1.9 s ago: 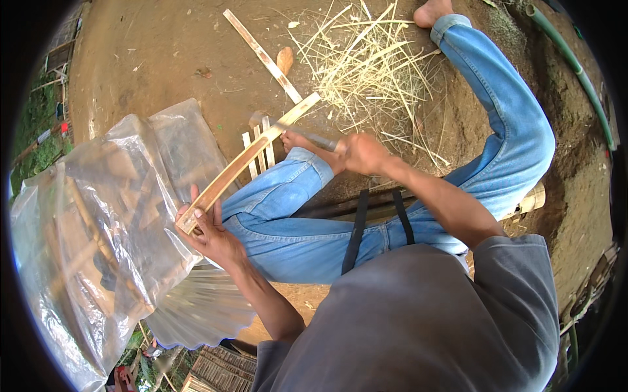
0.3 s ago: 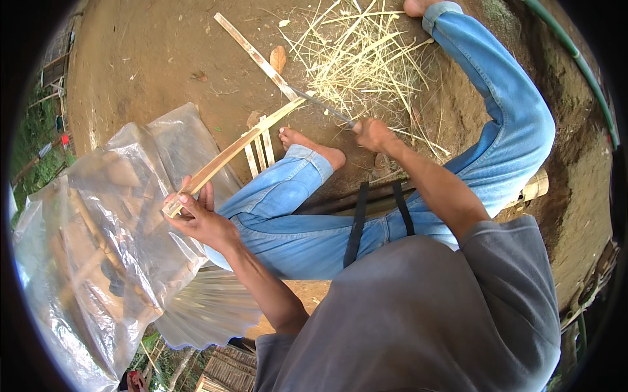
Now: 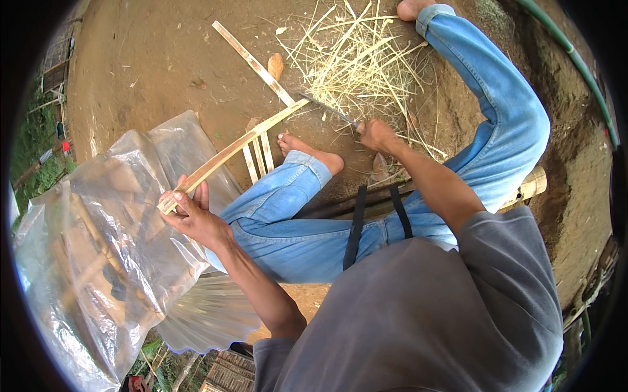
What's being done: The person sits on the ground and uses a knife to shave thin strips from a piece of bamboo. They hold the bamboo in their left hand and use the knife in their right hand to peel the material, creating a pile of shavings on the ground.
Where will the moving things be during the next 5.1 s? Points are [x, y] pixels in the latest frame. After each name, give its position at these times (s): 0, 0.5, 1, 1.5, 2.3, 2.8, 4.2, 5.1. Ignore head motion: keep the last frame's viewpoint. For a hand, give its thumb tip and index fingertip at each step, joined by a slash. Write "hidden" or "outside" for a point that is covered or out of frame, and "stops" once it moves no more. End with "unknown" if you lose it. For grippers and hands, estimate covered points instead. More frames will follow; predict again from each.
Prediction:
long knife with wooden handle: [336, 114] [305, 127] [279, 143] [289, 136] [334, 110] [287, 142] [278, 147] [284, 139]
left hand: [172, 191]/[171, 191] [166, 186]/[170, 193] [166, 184]/[169, 197] [165, 185]/[172, 201] [166, 190]/[163, 197] [174, 186]/[164, 189] [174, 191]/[175, 200] [175, 194]/[180, 204]
right hand: [358, 136]/[361, 139] [346, 143]/[350, 147] [323, 160]/[321, 158] [338, 150]/[335, 148] [356, 125]/[363, 132] [330, 160]/[329, 160] [326, 157]/[323, 155] [330, 149]/[330, 147]

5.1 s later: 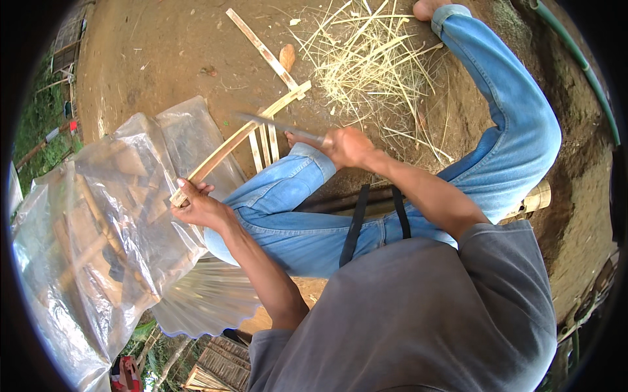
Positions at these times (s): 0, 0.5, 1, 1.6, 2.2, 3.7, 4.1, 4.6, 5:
long bamboo strip with green skin: [240, 135] [239, 138] [233, 145] [317, 88] [251, 134] [244, 147] [245, 145] stops
long knife with wooden handle: [291, 130] [331, 105] [345, 87] [350, 100] [332, 92] [319, 120] [298, 147] [313, 135] [290, 148]
left hand: [180, 179]/[184, 189] [182, 181]/[185, 193] [176, 197]/[166, 193] [306, 159]/[298, 133] [256, 159]/[245, 147] [193, 195]/[192, 190] [192, 197]/[191, 193] stops
right hand: [337, 144]/[337, 142] [353, 131]/[352, 129] [356, 122]/[366, 98] [344, 138]/[351, 145] [345, 110]/[350, 104] [353, 149]/[358, 149] [347, 158]/[352, 158] [347, 157]/[351, 155] [342, 163]/[344, 159]

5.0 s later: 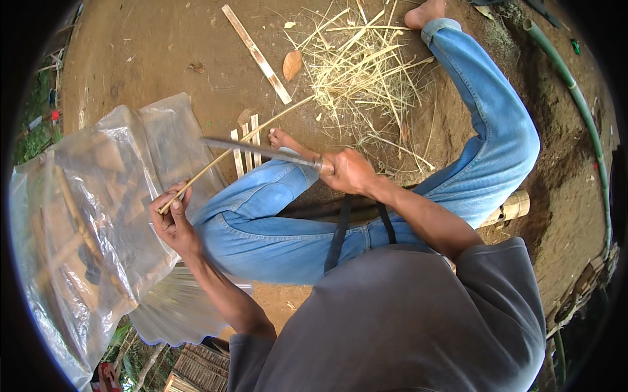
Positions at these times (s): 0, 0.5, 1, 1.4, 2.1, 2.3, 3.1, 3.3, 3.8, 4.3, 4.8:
long knife with wooden handle: [278, 155] [333, 117] [293, 138] [296, 133] [282, 153] [269, 164] [314, 125] [331, 117] [266, 151] [265, 165] [331, 108]
left hand: [176, 202]/[175, 199] [170, 199]/[171, 195] [173, 199]/[173, 194] [173, 200]/[173, 194] [170, 193]/[168, 191] [174, 195]/[171, 194] [164, 189]/[164, 190] [161, 184]/[162, 184] [165, 186]/[167, 179] stops
right hand: [328, 172]/[330, 168] [356, 140]/[361, 140] [326, 165]/[326, 163] [336, 151]/[338, 150] [324, 171]/[325, 169] [319, 172]/[319, 171] [345, 147]/[351, 147] [353, 139]/[360, 143] [313, 171]/[312, 165] [319, 175]/[318, 167] [350, 128]/[356, 132]

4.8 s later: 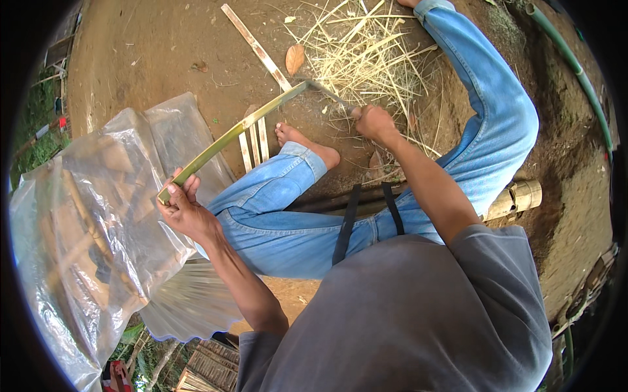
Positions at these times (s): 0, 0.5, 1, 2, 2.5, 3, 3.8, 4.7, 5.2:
long bamboo strip with green skin: [232, 134] [232, 133] [233, 131] [237, 132] [244, 138] [248, 136] [250, 136] [244, 138] [238, 141]
long knife with wooden handle: [335, 98] [301, 119] [316, 114] [309, 116] [267, 155] [293, 141] [294, 133] [289, 135] [331, 97]
left hand: [169, 183]/[172, 180] [170, 185]/[171, 181] [171, 187]/[170, 181] [181, 188]/[174, 188] [200, 185]/[186, 189] [206, 185]/[192, 193] [215, 186]/[198, 194] [198, 188]/[187, 194] [186, 191]/[179, 190]
right hand: [355, 118]/[362, 121] [337, 148]/[339, 147] [356, 132]/[360, 134] [350, 139]/[355, 140] [319, 166]/[323, 162] [341, 163]/[340, 160] [330, 164]/[335, 160] [340, 143]/[343, 140] [356, 121]/[363, 123]

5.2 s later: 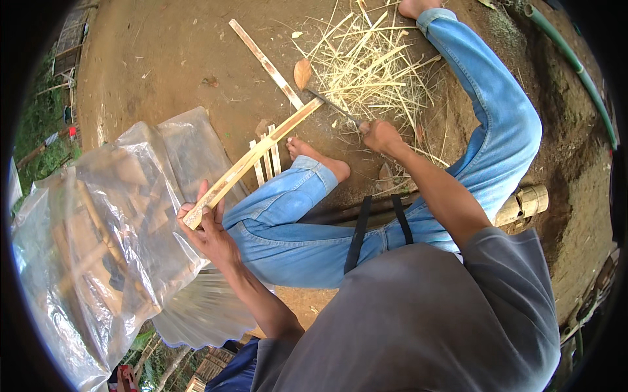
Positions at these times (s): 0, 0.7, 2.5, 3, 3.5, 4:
long knife with wooden handle: [339, 111] [331, 124] [321, 138] [337, 123] [297, 171] [323, 139]
left hand: [201, 205]/[194, 204] [209, 210]/[203, 210] [210, 214]/[205, 213] [207, 209]/[200, 206] [205, 213]/[208, 209] [205, 213]/[209, 209]
right hand: [365, 134]/[372, 136] [358, 148]/[362, 149] [355, 167]/[360, 164] [363, 144]/[370, 149] [350, 180]/[351, 177] [354, 167]/[359, 164]

